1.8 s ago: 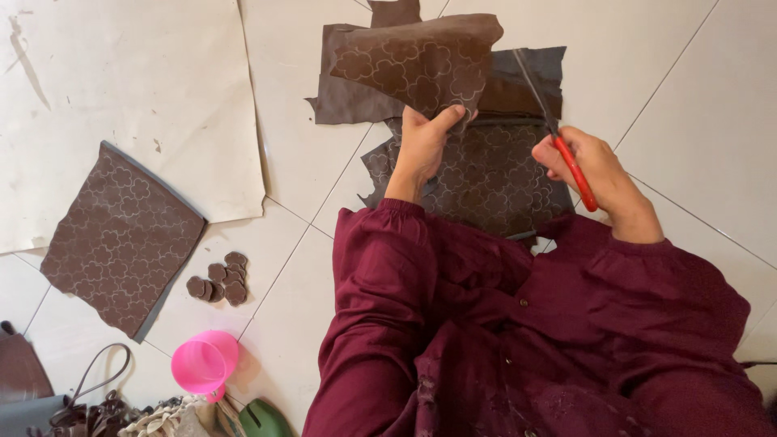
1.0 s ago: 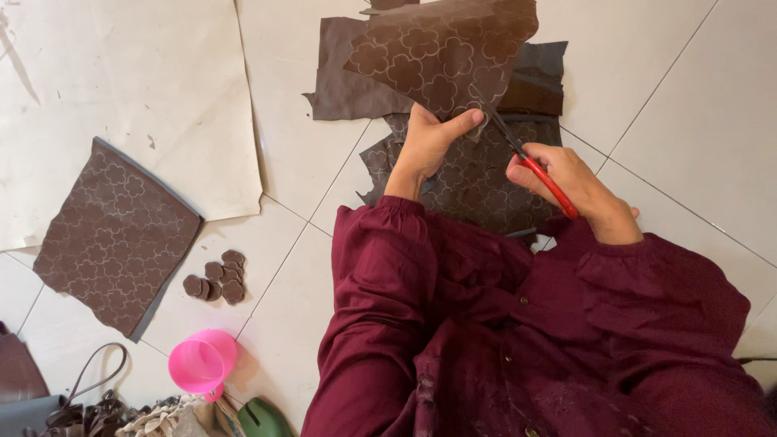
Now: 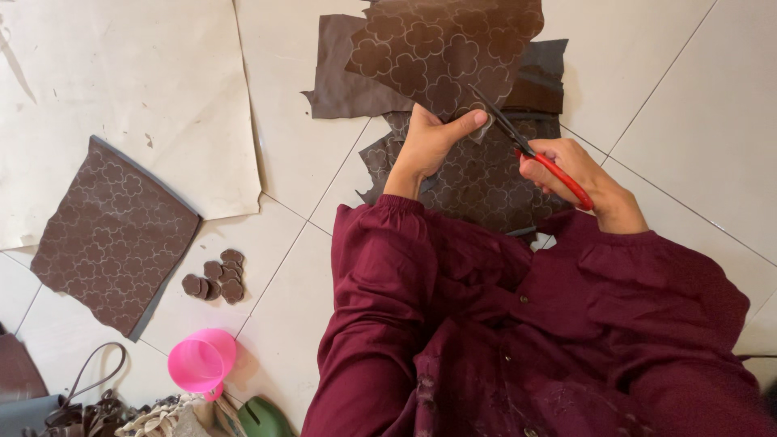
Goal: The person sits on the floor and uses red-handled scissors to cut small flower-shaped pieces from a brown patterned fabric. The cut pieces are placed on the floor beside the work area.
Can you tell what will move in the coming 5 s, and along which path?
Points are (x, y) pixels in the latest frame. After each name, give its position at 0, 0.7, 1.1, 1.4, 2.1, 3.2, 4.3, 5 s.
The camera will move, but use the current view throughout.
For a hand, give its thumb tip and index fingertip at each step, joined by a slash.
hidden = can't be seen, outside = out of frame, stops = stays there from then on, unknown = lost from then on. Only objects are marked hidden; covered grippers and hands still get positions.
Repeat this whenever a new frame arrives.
red-handled scissors: (529, 151) (534, 149) (539, 147) (544, 150) (549, 155) (543, 160) (547, 155) (544, 161)
brown flower-patterned fabric sheet: (447, 51) (449, 51) (453, 51) (464, 55) (471, 59) (462, 61) (477, 76) (483, 80)
left hand: (481, 116)/(473, 93) (483, 116)/(477, 90) (484, 115)/(478, 91) (484, 124)/(477, 96) (482, 135)/(477, 96) (470, 141)/(468, 100) (469, 114)/(467, 70) (469, 130)/(472, 69)
right hand: (523, 165)/(530, 177) (522, 163)/(534, 173) (525, 164)/(541, 173) (532, 166)/(551, 176) (538, 173)/(563, 184) (534, 179)/(562, 193) (533, 168)/(546, 185) (541, 173)/(540, 195)

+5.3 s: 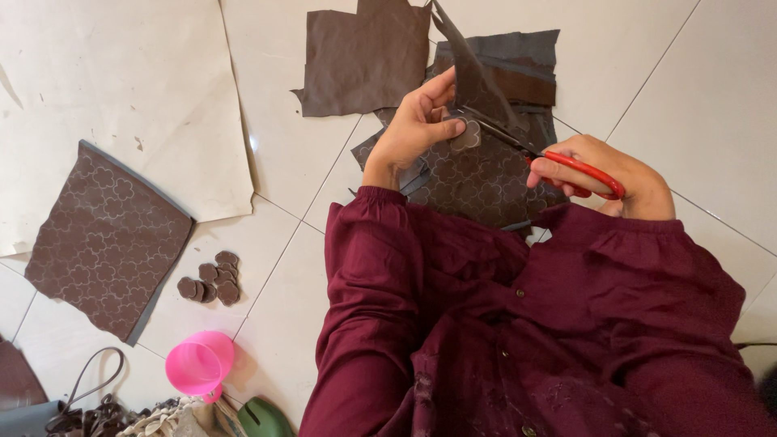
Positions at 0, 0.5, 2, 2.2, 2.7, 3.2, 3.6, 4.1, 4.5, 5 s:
red-handled scissors: (535, 154) (533, 156) (528, 161) (526, 163) (533, 162) (581, 117) (535, 136) (528, 153) (522, 150) (519, 154)
brown flower-patterned fabric sheet: (478, 80) (478, 82) (487, 83) (491, 82) (484, 79) (470, 67) (466, 60) (472, 61) (481, 69) (491, 77)
left hand: (463, 129)/(462, 63) (460, 130)/(461, 61) (461, 142)/(464, 57) (461, 142)/(465, 55) (459, 132)/(455, 53) (452, 106)/(458, 88) (454, 104)/(449, 75) (459, 107)/(458, 68) (470, 120)/(472, 75) (473, 131)/(472, 59)
right hand: (533, 167)/(540, 189) (526, 167)/(535, 189) (524, 165)/(543, 196) (534, 162)/(536, 196) (532, 170)/(528, 193) (591, 175)/(563, 142) (533, 145)/(533, 175) (525, 158)/(533, 191) (520, 154)/(528, 187) (517, 166)/(522, 189)

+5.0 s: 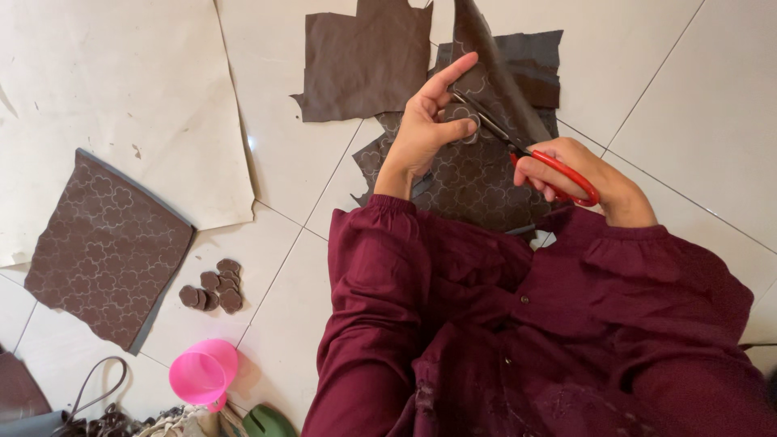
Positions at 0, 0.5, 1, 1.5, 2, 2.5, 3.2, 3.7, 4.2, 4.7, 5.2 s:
red-handled scissors: (521, 152) (521, 153) (541, 114) (587, 105) (682, 123) (583, 143) (564, 159) (566, 164) (578, 161) (579, 167) (583, 171)
brown flower-patterned fabric sheet: (494, 78) (495, 67) (470, 89) stops
small brown flower-shaped fabric piece: hidden hidden (464, 120) (515, 120) (579, 120) (529, 98) (526, 110) (522, 112) (522, 116) (523, 126) (522, 124)
left hand: (474, 130)/(472, 56) (473, 137)/(478, 62) (478, 123)/(445, 60) (526, 117)/(505, 102) (588, 134)/(587, 115) (529, 107)/(517, 92) (530, 116)/(517, 108) (528, 115)/(516, 104) (530, 124)/(525, 111) (529, 136)/(528, 125) (528, 136)/(524, 128)
right hand: (519, 164)/(525, 187) (521, 163)/(534, 190) (519, 136)/(522, 142) (551, 139)/(549, 138) (617, 140)/(617, 131) (586, 188)/(539, 147) (567, 194)/(521, 163) (589, 203)/(544, 194) (588, 202)/(536, 174) (585, 205)/(549, 190) (594, 214)/(567, 200)

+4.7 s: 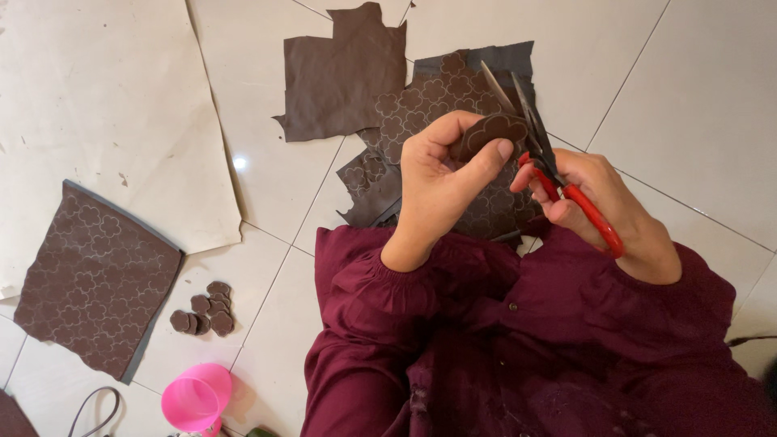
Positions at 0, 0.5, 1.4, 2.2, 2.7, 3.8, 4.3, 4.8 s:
small brown flower-shaped fabric piece: (495, 136) (494, 134) (473, 125) (492, 144) stops
left hand: (502, 146)/(500, 135) (500, 146)/(496, 138) (488, 137)/(478, 138) (502, 154)/(471, 169) (507, 148)/(488, 163) (503, 146)/(495, 149) (497, 143)/(494, 138) (501, 146)/(495, 142)
right hand: (558, 210)/(527, 196) (568, 219)/(546, 205) (568, 217)/(535, 184) (567, 232)/(534, 200) (571, 229)/(548, 211) (581, 219)/(558, 209) (582, 220)/(546, 202) (584, 225)/(556, 208)

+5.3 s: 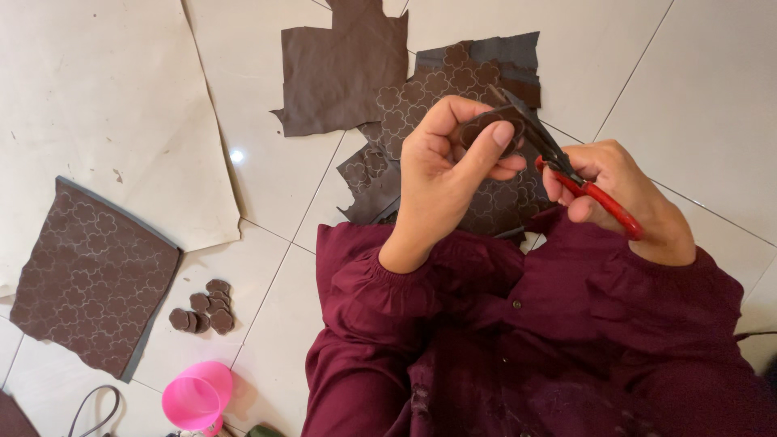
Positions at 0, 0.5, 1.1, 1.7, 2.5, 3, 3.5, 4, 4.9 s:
red-handled scissors: (567, 171) (562, 172) (557, 172) (556, 176) (540, 172) (536, 168) (547, 147) (586, 110) (563, 96)
small brown flower-shaped fabric piece: (493, 130) (487, 133) (480, 119) (484, 123) (481, 116) (483, 114) (481, 113) (523, 118) (516, 122)
left hand: (502, 130)/(497, 122) (499, 135)/(491, 133) (490, 133)/(474, 100) (499, 134)/(470, 87) (493, 122)/(471, 92) (493, 119)/(471, 97) (491, 116)/(471, 98) (521, 119)/(514, 115) (499, 115)/(507, 109)
right hand: (585, 219)/(563, 200) (577, 222)/(559, 201) (572, 217)/(558, 198) (575, 219)/(543, 197) (558, 207)/(530, 200) (557, 198)/(531, 202) (543, 183)/(529, 181) (539, 134)/(548, 129) (537, 122)/(539, 123)

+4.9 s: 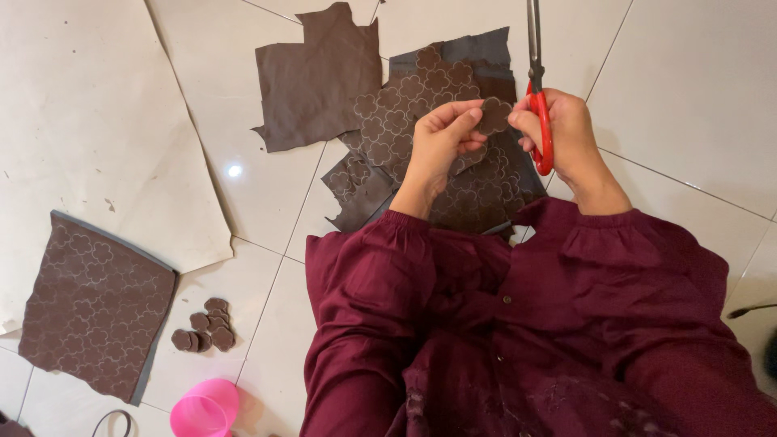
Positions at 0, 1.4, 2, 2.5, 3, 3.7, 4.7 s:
red-handled scissors: (537, 85) (608, 70) (612, 116) (605, 118) (603, 117) (542, 90) (509, 95)
brown flower-patterned fabric sheet: (415, 107) (415, 107) (415, 107) (415, 107) (415, 107) (415, 107) (435, 99)
left hand: (476, 110)/(484, 103) (231, 263)/(208, 244) outside outside outside (388, 116)/(353, 90) (386, 129)/(351, 104)
right hand: (513, 114)/(515, 114) (574, 63)/(576, 66) (580, 109)/(578, 117) (572, 109)/(572, 117) (567, 101)/(569, 112) (496, 106)/(501, 103) (489, 98)/(507, 84)

